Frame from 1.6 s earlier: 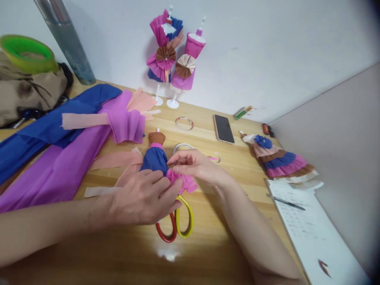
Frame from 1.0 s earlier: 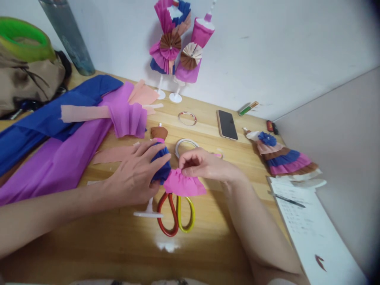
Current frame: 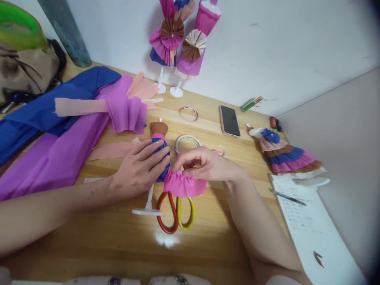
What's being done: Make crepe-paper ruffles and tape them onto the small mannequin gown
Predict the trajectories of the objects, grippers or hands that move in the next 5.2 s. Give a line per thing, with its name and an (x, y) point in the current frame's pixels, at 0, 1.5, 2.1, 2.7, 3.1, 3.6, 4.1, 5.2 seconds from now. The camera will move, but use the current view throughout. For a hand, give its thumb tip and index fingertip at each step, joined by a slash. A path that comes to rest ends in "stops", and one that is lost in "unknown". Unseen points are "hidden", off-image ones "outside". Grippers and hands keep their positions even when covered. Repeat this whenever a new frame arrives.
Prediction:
pink crepe-paper ruffle: (184, 184) (191, 183) (192, 183) (192, 185) (193, 185) (192, 185) (187, 184) (187, 186)
left hand: (163, 167)/(169, 160) (151, 165)/(163, 161) (151, 167)/(164, 160) (164, 166)/(167, 167) (161, 166)/(164, 167) (161, 167)/(163, 168) (160, 166)/(163, 167) (158, 168)/(164, 165)
right hand: (180, 176)/(175, 174) (190, 176)/(181, 175) (191, 176)/(183, 176) (194, 176)/(186, 177) (194, 177)/(187, 179) (205, 168)/(188, 180) (188, 177)/(183, 181) (190, 177)/(188, 182)

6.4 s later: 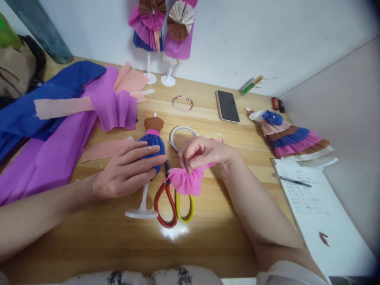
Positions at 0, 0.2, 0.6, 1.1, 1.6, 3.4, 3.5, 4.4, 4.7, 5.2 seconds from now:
small mannequin with blue skirt and brown bodice: (151, 158) (151, 158) (147, 162) (147, 162) (147, 162) (147, 162) (147, 162) (147, 162) (146, 165) (143, 166)
pink crepe-paper ruffle: (188, 179) (188, 176) (203, 145) (196, 159) (196, 147) (213, 185) stops
left hand: (150, 175)/(153, 177) (152, 175)/(155, 176) (154, 182)/(167, 179) (180, 143)/(178, 149) (176, 135)/(166, 141) unknown
right hand: (192, 169)/(191, 177) (194, 167)/(192, 173) (202, 138)/(205, 144) (206, 156)/(197, 156) (232, 143)/(211, 131) (236, 155)/(234, 155) (236, 152)/(233, 149) (168, 184)/(166, 164) (157, 170)/(151, 155) (162, 171)/(149, 166)

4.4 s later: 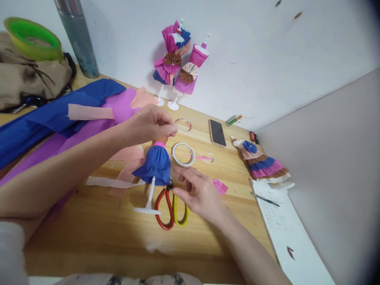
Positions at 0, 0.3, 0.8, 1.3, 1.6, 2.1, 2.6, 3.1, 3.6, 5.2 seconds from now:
small mannequin with blue skirt and brown bodice: (156, 165) (155, 168) (157, 167) (158, 167) (158, 165) (162, 165) (160, 164) (166, 153) (161, 155) (149, 156)
narrow cream paper strip: (110, 183) (110, 183) (110, 183) (110, 183) (110, 183) (110, 183) (110, 183) (145, 180) (116, 197) hidden
peach crepe-paper strip: (130, 157) (130, 157) (130, 157) (130, 157) (130, 157) (130, 157) (130, 157) (126, 157) (129, 170) (92, 113)
right hand: (172, 186)/(172, 170) (163, 174)/(159, 161) (169, 174)/(160, 169) (139, 225)/(137, 220) (135, 216)/(132, 218) (137, 215)/(130, 214) (148, 205)/(141, 207) (166, 183)/(162, 181) (149, 196)/(145, 190) unknown

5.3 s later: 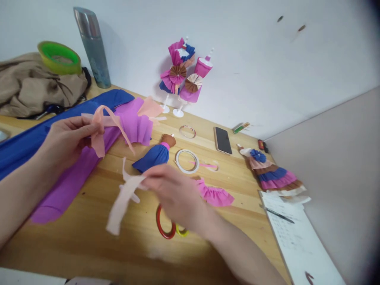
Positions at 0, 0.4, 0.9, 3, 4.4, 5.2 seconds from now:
narrow cream paper strip: hidden (208, 163) (225, 147) (206, 137) stops
peach crepe-paper strip: (104, 120) (113, 124) (117, 129) (117, 137) (150, 174) (150, 239)
left hand: (102, 128)/(100, 129) (110, 134)/(107, 134) (114, 139)/(111, 139) (107, 133)/(110, 135) (136, 159)/(138, 156) (144, 183)/(128, 188)

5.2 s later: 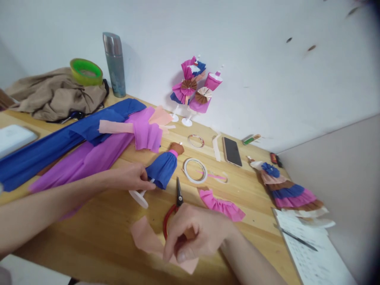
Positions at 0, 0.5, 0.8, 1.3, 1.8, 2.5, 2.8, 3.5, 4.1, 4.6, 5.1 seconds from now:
small mannequin with blue skirt and brown bodice: (161, 169) (170, 142) (179, 147) (174, 149) (171, 152) (167, 156) stops
peach crepe-paper strip: (159, 246) (158, 250) (154, 252) (151, 252) (151, 245) (152, 245) (150, 247) (157, 219) (125, 134) (123, 155) (123, 155)
small purple crepe-paper sheet: (147, 136) (147, 136) (147, 136) (147, 136) (147, 136) (147, 136) (147, 137) (110, 70) (73, 47) (138, 112) (172, 134)
left hand: (153, 189)/(137, 193) (164, 170)/(148, 173) (165, 161)/(155, 165) (163, 164)/(156, 169) unknown
right hand: (174, 266)/(167, 268) (168, 265)/(163, 266) (164, 265)/(159, 264) (164, 257)/(161, 261) (164, 249)/(156, 249) (161, 251)/(156, 252) (159, 252)/(152, 253) (150, 205)/(145, 210) (128, 135)/(125, 119) (166, 152)/(163, 138) (191, 150)/(193, 148)

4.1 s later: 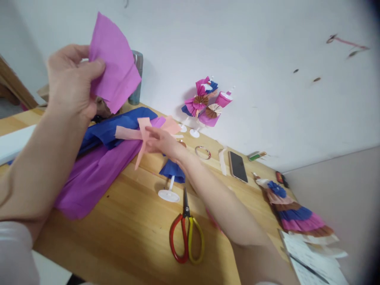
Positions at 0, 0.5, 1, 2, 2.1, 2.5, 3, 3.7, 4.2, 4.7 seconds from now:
peach crepe-paper strip: (143, 140) (144, 161) stops
small purple crepe-paper sheet: (115, 65) (165, 124) (189, 145) (190, 149) (188, 151) (188, 153) (177, 177) (179, 178) (183, 167) (187, 151)
left hand: (105, 67)/(98, 53) (163, 119)/(165, 115) (166, 135)/(165, 132) (165, 140)/(163, 137) (166, 142)/(164, 138) (162, 140)/(163, 136) unknown
right hand: (145, 141)/(142, 126) (183, 161)/(177, 148) (206, 162)/(205, 160) (214, 160)/(217, 158) (213, 161)/(215, 157) (215, 160)/(215, 155) (209, 181)/(204, 179) (202, 185)/(203, 182) (209, 175)/(209, 168) (218, 157)/(219, 161)

